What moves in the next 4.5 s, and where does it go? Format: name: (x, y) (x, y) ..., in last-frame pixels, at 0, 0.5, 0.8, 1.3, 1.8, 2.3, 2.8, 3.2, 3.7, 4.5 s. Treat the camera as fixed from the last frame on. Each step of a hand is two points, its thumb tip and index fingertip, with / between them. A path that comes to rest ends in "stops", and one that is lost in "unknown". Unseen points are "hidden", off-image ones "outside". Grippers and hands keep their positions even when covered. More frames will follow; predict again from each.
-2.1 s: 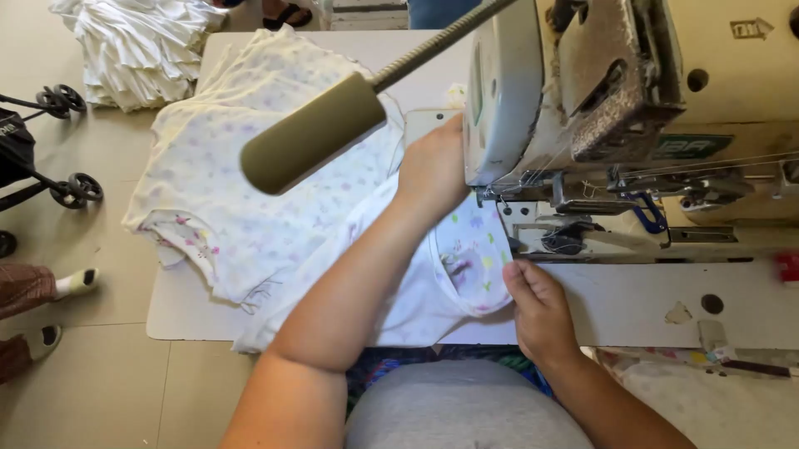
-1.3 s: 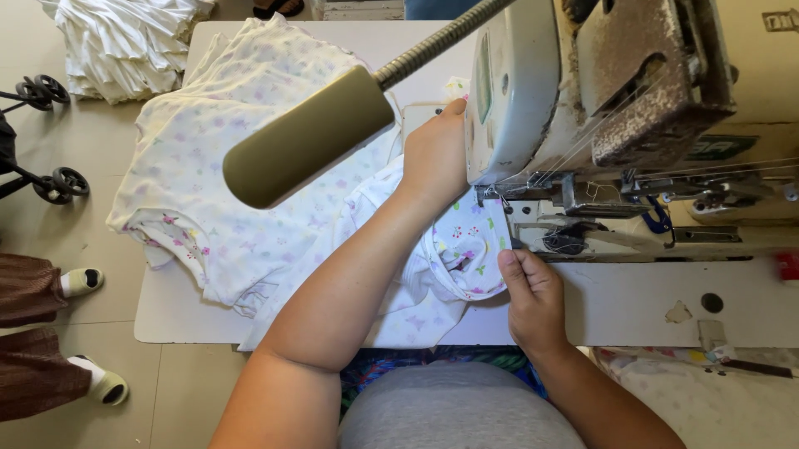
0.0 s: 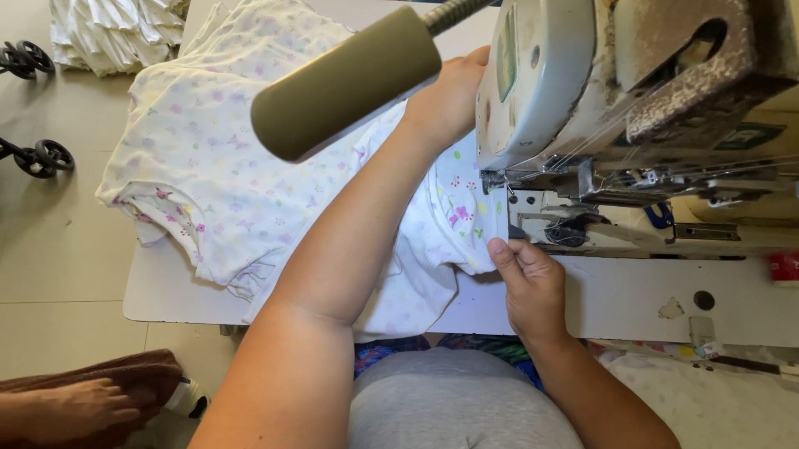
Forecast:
white floral-print garment: (422, 237) (396, 249) (365, 242) (383, 218) (383, 221) (375, 214) (370, 200) (366, 197) (376, 218) (370, 207)
left hand: (502, 80)/(509, 76) (404, 225)/(395, 223) (415, 337)/(415, 314) (347, 238)/(358, 204) (444, 224)/(440, 220) (457, 189)/(448, 182) (459, 153)/(470, 130) (456, 133)/(464, 112) (455, 250)/(428, 258) (458, 182)/(461, 146)
right hand: (495, 246)/(485, 244) (507, 241)/(495, 215) (460, 276)/(440, 268) (463, 316)/(457, 303) (488, 332)/(484, 325) (490, 301)/(491, 289) (490, 266)/(487, 262) (485, 254)/(482, 249) (475, 317)/(466, 304) (488, 287)/(487, 276)

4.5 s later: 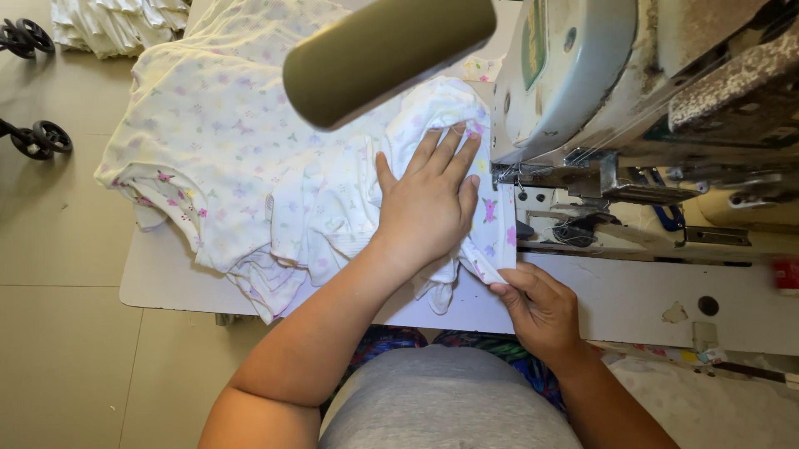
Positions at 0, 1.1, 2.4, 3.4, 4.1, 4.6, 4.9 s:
white floral-print garment: (381, 200) (388, 211) (402, 189) (392, 220) (395, 212) (390, 204) (388, 194)
left hand: (472, 178)/(476, 140) (466, 225)/(450, 221) (472, 122)/(473, 90) (485, 231)/(487, 205) (494, 249)/(498, 234) (480, 196)/(487, 180) (480, 185)/(488, 169)
right hand: (497, 286)/(497, 274) (489, 303)/(480, 291) (502, 241)/(500, 219) (503, 313)/(495, 299) (502, 314)/(498, 306) (509, 280)/(503, 274) (505, 270)/(501, 264)

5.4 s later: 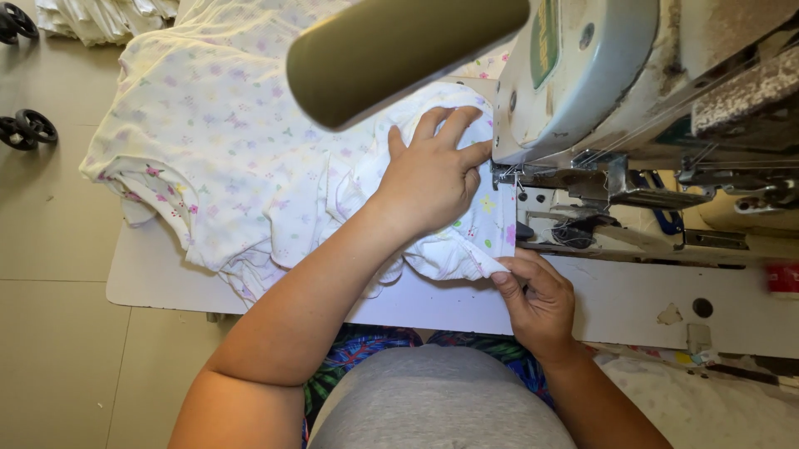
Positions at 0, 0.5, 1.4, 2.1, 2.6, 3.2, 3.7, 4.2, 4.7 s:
white floral-print garment: (387, 193) (400, 198) (380, 199) (367, 217) (381, 209) (380, 222) stops
blue thread snips: (668, 218) (668, 218) (666, 210) (407, 303) (460, 271) (434, 306) (461, 271) (466, 304) (443, 302)
left hand: (468, 169)/(491, 156) (463, 139)/(486, 120) (364, 239)/(368, 230) (346, 294)/(361, 303) (387, 283)/(376, 287) (370, 296)/(375, 301) (399, 343)/(406, 338) (394, 327)/(394, 331) (398, 326)/(394, 329)
right hand: (500, 271)/(495, 263) (499, 255)/(497, 242) (682, 223)/(680, 230) (404, 310)/(415, 296) (428, 280)/(433, 269) (422, 315)/(433, 296) (431, 283)/(447, 308) (451, 314)/(450, 286) (428, 315)/(448, 295)

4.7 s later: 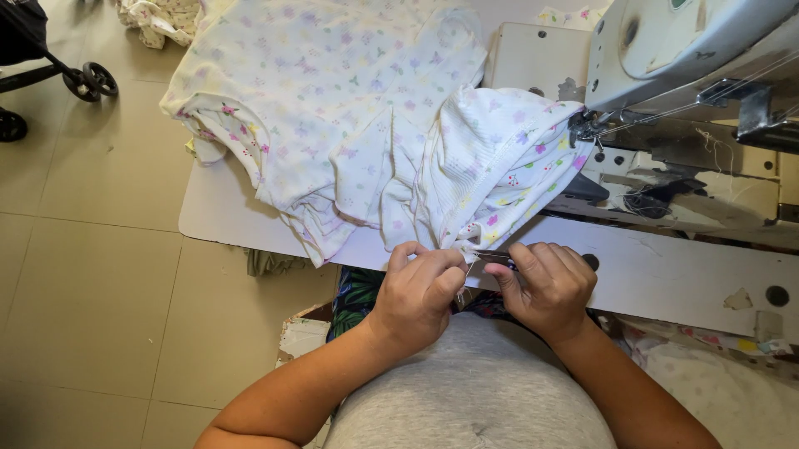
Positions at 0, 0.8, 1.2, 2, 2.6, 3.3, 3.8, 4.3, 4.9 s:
white floral-print garment: (456, 172) (473, 181) (466, 183) (469, 160) (467, 149) (468, 152) (478, 169) (472, 173) (480, 163)
blue thread snips: (506, 259) (660, 225) (758, 204) stops
left hand: (462, 276)/(459, 278) (509, 283)/(469, 291) (548, 167)/(528, 157) (547, 148)/(554, 102) (554, 111)/(552, 77) (488, 86)/(501, 78) (463, 171)/(475, 162) (492, 182)/(500, 178) (547, 203)/(567, 193)
right hand: (490, 270)/(510, 253) (712, 195)/(737, 163) (546, 293)/(546, 283) (558, 260)/(562, 252) (559, 228)/(561, 219) (558, 224)/(559, 216) (560, 226)/(557, 218) (558, 225)/(560, 218) (544, 260)/(544, 254)

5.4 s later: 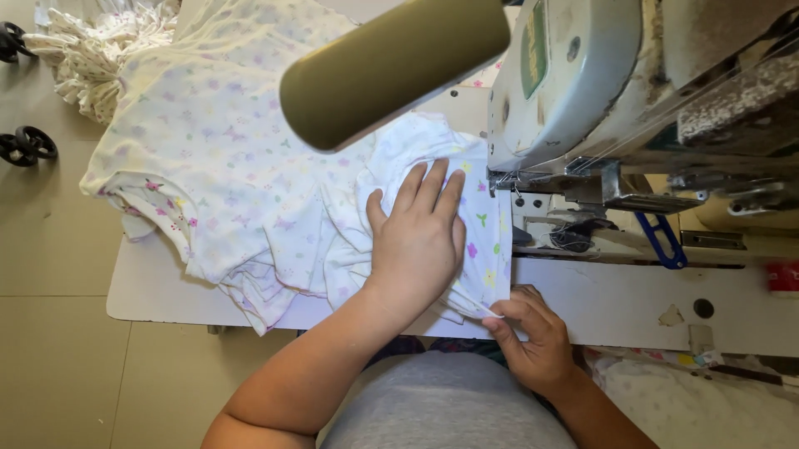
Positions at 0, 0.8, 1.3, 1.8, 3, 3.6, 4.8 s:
left hand: (453, 219)/(458, 174) (457, 188)/(461, 144) (469, 177)/(486, 145) (447, 154)/(418, 178) (476, 219)/(475, 176) (471, 187)/(483, 151) (472, 141)/(488, 119)
right hand: (491, 321)/(492, 313) (490, 288)/(494, 278) (490, 285)/(492, 276) (495, 268)/(492, 262) (499, 302)/(500, 292) (504, 274)/(500, 265) (507, 255)/(503, 245)

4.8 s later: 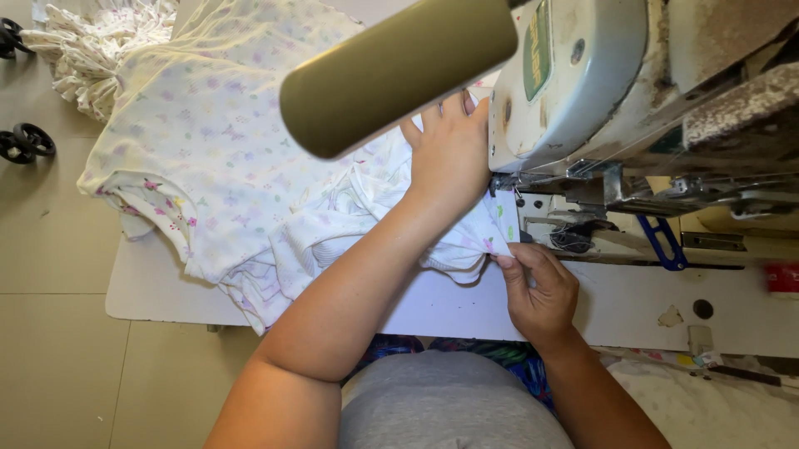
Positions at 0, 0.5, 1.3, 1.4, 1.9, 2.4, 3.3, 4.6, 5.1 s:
white floral-print garment: (399, 206) (395, 204) (392, 208) (391, 207) (383, 207) (400, 196) (379, 197) (352, 245) (358, 236)
blue thread snips: (662, 241) (662, 241) (662, 241) (662, 241) (662, 241) (662, 241) (654, 209) (621, 251) (654, 237)
left hand: (472, 141)/(488, 119) (473, 164)/(465, 155) (472, 163)/(467, 157) (473, 160)/(469, 155) (463, 148)/(470, 133) (461, 102)/(464, 97) (439, 101)/(447, 82) (365, 229)/(394, 189) (346, 168)/(388, 123)
right hand: (506, 257)/(502, 247) (626, 351)/(624, 300) outside/(792, 304) (763, 316)/(719, 292) (536, 302)/(527, 251) (518, 296)/(510, 263) (635, 210)/(652, 198) (604, 226)/(623, 224) (486, 299)/(480, 298)

